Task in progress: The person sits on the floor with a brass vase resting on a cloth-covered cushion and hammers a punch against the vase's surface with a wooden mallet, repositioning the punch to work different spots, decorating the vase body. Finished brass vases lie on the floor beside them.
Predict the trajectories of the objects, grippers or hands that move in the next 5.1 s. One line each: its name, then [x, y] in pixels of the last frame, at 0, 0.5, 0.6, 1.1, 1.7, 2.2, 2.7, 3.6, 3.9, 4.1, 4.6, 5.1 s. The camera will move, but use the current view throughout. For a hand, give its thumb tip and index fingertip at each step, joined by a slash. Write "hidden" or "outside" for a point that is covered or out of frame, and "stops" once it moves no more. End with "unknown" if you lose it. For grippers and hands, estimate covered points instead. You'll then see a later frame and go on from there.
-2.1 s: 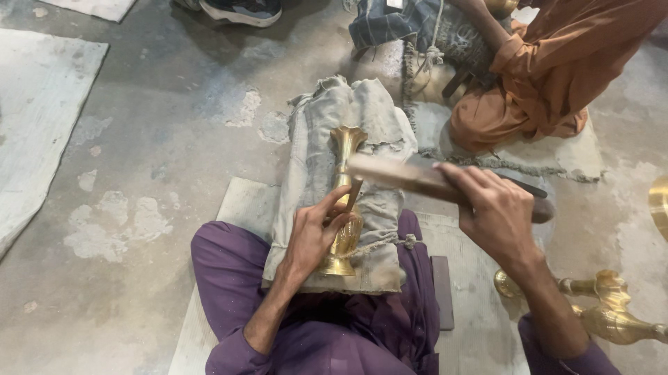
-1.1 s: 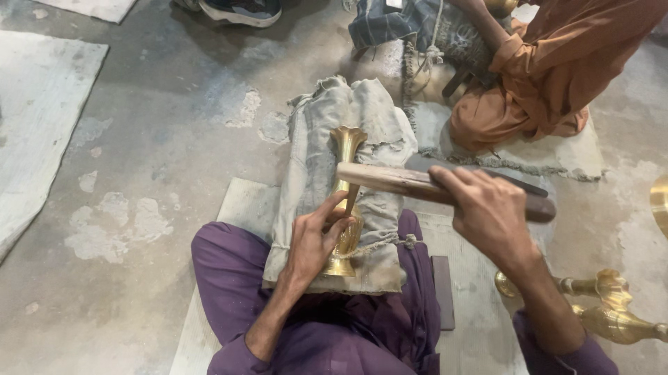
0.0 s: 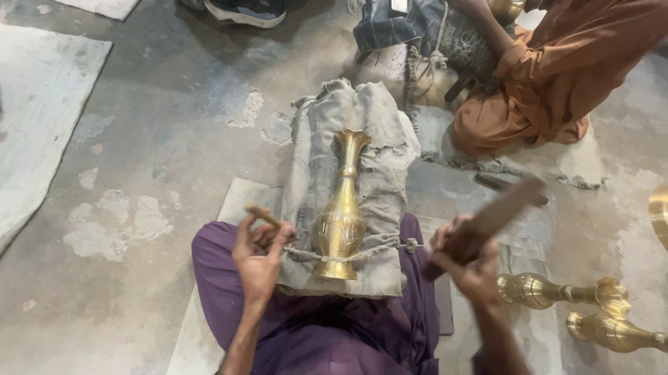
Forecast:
wooden mallet stick: [486, 226] [401, 235] [377, 250] [380, 247] [434, 226] [410, 195] [418, 185] [448, 194] [438, 180] [448, 189] stops
small metal punch: [267, 218] [292, 228] [298, 227] [312, 230] [341, 197] [348, 198] [350, 197] [354, 199] [354, 200] stops
left hand: [285, 229]/[268, 209] [311, 240]/[294, 220] [317, 240]/[300, 218] [330, 242]/[313, 220] [345, 218]/[340, 186] [350, 218]/[347, 181] [350, 219]/[348, 183] [352, 220]/[352, 187] [353, 221]/[354, 187] stops
right hand: [431, 251]/[441, 236] [373, 277]/[382, 273] [362, 285]/[369, 272] [356, 284]/[363, 274] [379, 261]/[388, 251] [422, 238]/[432, 198] [439, 214]/[438, 173] [458, 211]/[437, 169] [458, 211]/[442, 164] [464, 213]/[442, 169] stops

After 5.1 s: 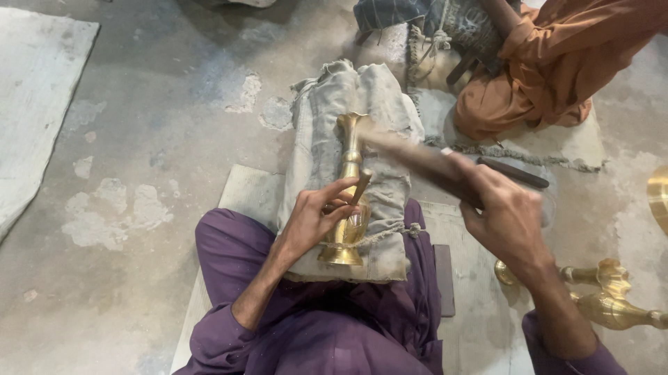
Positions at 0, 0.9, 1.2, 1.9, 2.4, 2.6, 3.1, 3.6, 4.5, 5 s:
wooden mallet stick: [450, 175] [454, 201] [454, 207] [451, 234] [448, 238] [445, 228] [441, 227] [455, 238] [454, 174] [448, 170]
small metal punch: [358, 191] [365, 198] [368, 200] [374, 218] [373, 218] [368, 204] [379, 221] [377, 221] [349, 196] [332, 194]
left hand: [356, 211]/[358, 178] [355, 216]/[366, 183] [357, 218]/[371, 187] [359, 229]/[383, 210] [358, 224]/[385, 217] [355, 218]/[374, 191] [357, 229]/[385, 217] [356, 231]/[381, 215] [347, 214]/[347, 185] [343, 211]/[333, 185]
right hand: [464, 200]/[446, 156] [464, 216]/[460, 173] [465, 224]/[461, 189] [459, 245]/[472, 227] [456, 253]/[463, 234] [444, 254]/[456, 226] [448, 254]/[455, 223] [456, 240]/[463, 222] [469, 207]/[470, 163] [454, 182]/[421, 154]

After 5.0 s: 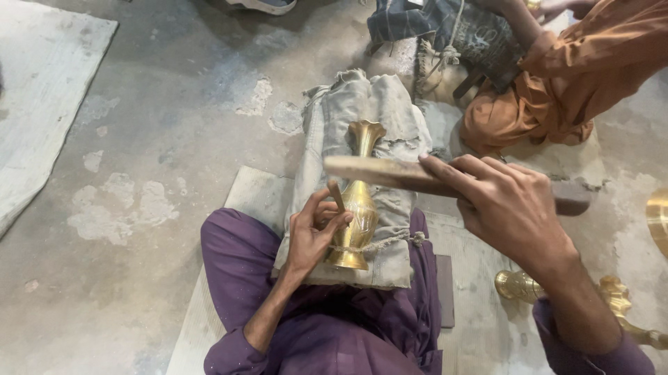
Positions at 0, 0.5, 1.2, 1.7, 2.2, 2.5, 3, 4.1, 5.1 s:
wooden mallet stick: [455, 181] [465, 186] [453, 174] [456, 176] [455, 179] [451, 170] [466, 189] stops
small metal punch: [338, 199] [338, 201] [356, 190] [359, 189] [363, 191] [363, 194] [364, 197] [358, 185] [362, 190]
left hand: [348, 216]/[340, 190] [348, 217]/[336, 192] [357, 211]/[355, 179] [359, 212]/[359, 180] [360, 213]/[361, 181] [359, 215]/[360, 182] [357, 217]/[361, 185] [359, 207]/[356, 174] [362, 210]/[361, 177]
right hand: [459, 193]/[429, 164] [460, 193]/[431, 156] [465, 203]/[451, 160] [466, 204]/[452, 157] [463, 206]/[453, 164] [466, 209]/[456, 173] [469, 212]/[458, 174] [475, 205]/[460, 166] [473, 202]/[459, 156]

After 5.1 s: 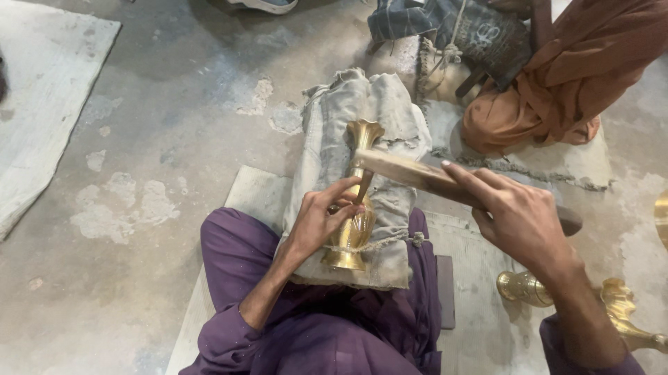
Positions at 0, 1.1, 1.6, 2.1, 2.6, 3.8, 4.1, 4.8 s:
wooden mallet stick: [467, 190] [467, 180] [462, 183] [469, 193] [462, 194] [455, 205] [461, 202] [460, 237]
small metal punch: [362, 190] [361, 191] [355, 195] [354, 200] [352, 205] [359, 203] [362, 202] [386, 217]
left hand: [362, 210]/[361, 176] [362, 214]/[360, 182] [359, 215]/[356, 186] [358, 217]/[353, 187] [357, 220]/[351, 190] [361, 221]/[358, 191] [362, 223]/[362, 192] [368, 234]/[389, 211]
right hand: [474, 202]/[459, 155] [473, 203]/[457, 159] [471, 202]/[449, 160] [474, 201]/[450, 159] [465, 201]/[442, 161] [462, 213]/[436, 179] [468, 218]/[457, 179] [455, 257]/[469, 229]

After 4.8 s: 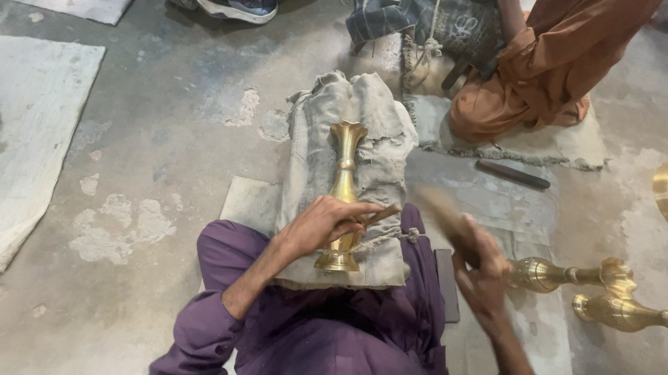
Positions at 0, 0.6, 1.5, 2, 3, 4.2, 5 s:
wooden mallet stick: [456, 229] [423, 247] [453, 254] [443, 214] [454, 184] stops
small metal punch: [380, 216] [382, 221] [390, 230] [363, 196] [350, 191] [350, 194] [348, 200]
left hand: [363, 234]/[382, 209] [365, 229]/[390, 212] [364, 235]/[390, 220] [358, 215]/[368, 189] [352, 211]/[348, 181] [353, 214]/[347, 184] [353, 218]/[346, 190]
right hand: [454, 250]/[465, 221] [429, 274]/[436, 239] [444, 263]/[456, 246] [458, 240]/[459, 204] [461, 192]/[439, 153] [458, 190]/[433, 151] [459, 196]/[434, 157]

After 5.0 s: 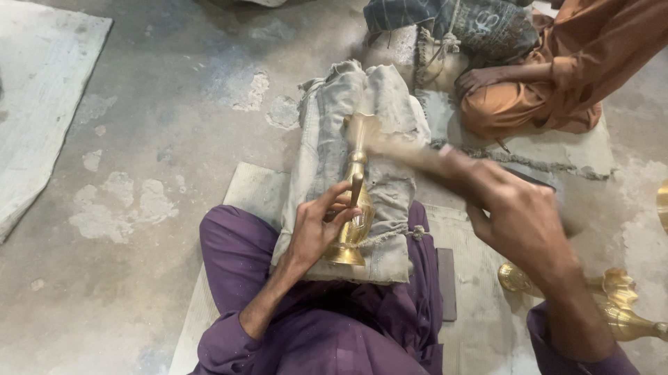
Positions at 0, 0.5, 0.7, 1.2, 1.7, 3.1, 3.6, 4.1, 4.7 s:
wooden mallet stick: [469, 181] [473, 195] [459, 190] [426, 195] [449, 179] [455, 189] [456, 196] [434, 199] [453, 214]
small metal punch: [355, 193] [353, 193] [333, 193] [343, 197] [344, 196] [339, 205] [340, 208] [357, 200] [356, 210]
left hand: [359, 212]/[353, 183] [357, 211]/[350, 183] [343, 206]/[335, 179] [349, 216]/[345, 185] [350, 217]/[345, 187] [348, 221]/[339, 196] [349, 222]/[337, 198] [358, 219]/[355, 188] [357, 220]/[359, 193]
right hand: [469, 196]/[448, 155] [476, 202]/[456, 160] [455, 222]/[459, 190] [405, 242]/[409, 218] [461, 191]/[435, 160] [457, 189]/[423, 162] [456, 194]/[430, 169] [455, 229]/[452, 192] [458, 222]/[453, 183]

